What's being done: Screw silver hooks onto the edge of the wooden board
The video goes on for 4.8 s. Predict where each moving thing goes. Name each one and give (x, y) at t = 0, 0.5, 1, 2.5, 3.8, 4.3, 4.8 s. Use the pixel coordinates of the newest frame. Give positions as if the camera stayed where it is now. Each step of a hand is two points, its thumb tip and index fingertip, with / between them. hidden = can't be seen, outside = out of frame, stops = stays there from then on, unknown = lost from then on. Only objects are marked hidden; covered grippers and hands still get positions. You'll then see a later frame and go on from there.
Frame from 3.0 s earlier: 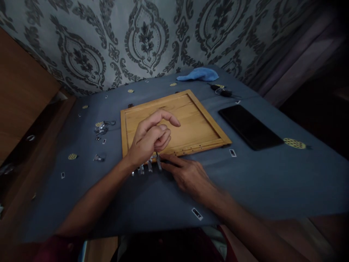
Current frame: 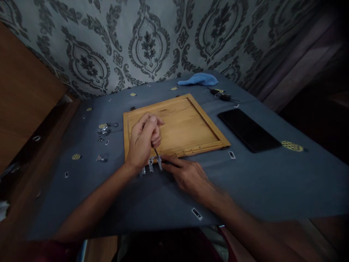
yellow and black screwdriver: (155, 148) (156, 141) (153, 145) stops
left hand: (163, 111)/(161, 126) (171, 137)/(173, 138) (163, 150)/(161, 145) (156, 143)/(157, 142) (154, 142)/(155, 140) (155, 148)/(158, 147) (160, 146)/(156, 146)

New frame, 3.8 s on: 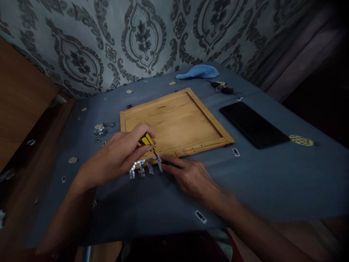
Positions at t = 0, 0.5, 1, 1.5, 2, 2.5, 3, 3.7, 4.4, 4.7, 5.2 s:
left hand: (151, 144)/(153, 141) (153, 151)/(156, 150) (158, 149)/(154, 148) (153, 143)/(155, 136) (153, 144)/(158, 139) (142, 140)/(147, 135) (151, 144)/(154, 140) (158, 147)/(159, 149) (152, 144)/(157, 140) (146, 141)/(149, 137) (154, 147)/(157, 144)

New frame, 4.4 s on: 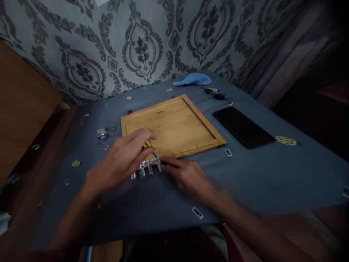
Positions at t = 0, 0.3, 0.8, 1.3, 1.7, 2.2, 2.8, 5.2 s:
yellow and black screwdriver: (150, 146) (146, 145) (151, 147) (140, 136) (142, 143) stops
left hand: (151, 145)/(155, 142) (146, 142)/(149, 139) (153, 148)/(156, 145) (141, 134)/(135, 132) (139, 144)/(137, 142) (164, 176)/(160, 154) (159, 172)/(159, 151) (100, 152)/(99, 146)

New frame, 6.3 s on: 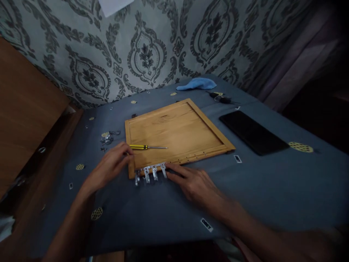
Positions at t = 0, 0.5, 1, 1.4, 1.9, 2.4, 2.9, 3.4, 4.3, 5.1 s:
yellow and black screwdriver: (146, 148) (146, 148) (146, 148) (146, 148) (146, 148) (146, 148) (147, 148) (138, 148) (157, 156) (158, 156)
left hand: (130, 154)/(131, 157) (162, 164)/(158, 168) (163, 163)/(159, 167) (163, 163)/(159, 168) (167, 163)/(158, 168) (158, 156)/(157, 161) (134, 149)/(138, 148) (131, 139)/(130, 138) (153, 150)/(154, 148) (157, 155)/(160, 144)

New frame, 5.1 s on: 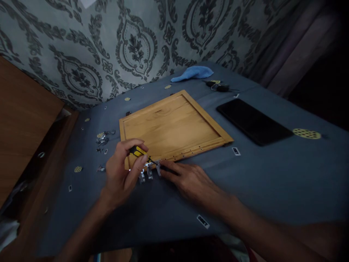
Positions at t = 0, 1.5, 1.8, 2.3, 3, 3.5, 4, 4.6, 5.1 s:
left hand: (144, 155)/(145, 144) (143, 153)/(142, 143) (140, 154)/(139, 137) (143, 154)/(144, 138) (137, 152)/(139, 136) (138, 152)/(140, 137) (137, 154)/(140, 138) (137, 156)/(141, 141) (141, 153)/(140, 137)

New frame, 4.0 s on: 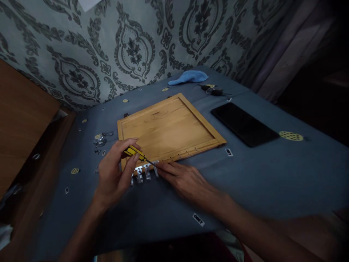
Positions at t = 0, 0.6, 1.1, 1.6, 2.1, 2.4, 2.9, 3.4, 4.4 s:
left hand: (136, 155)/(139, 140) (136, 157)/(140, 143) (140, 155)/(139, 139) (141, 155)/(140, 138) (141, 158)/(140, 140) (134, 156)/(130, 139) (137, 158)/(135, 141) (142, 161)/(142, 143) (145, 158)/(144, 140)

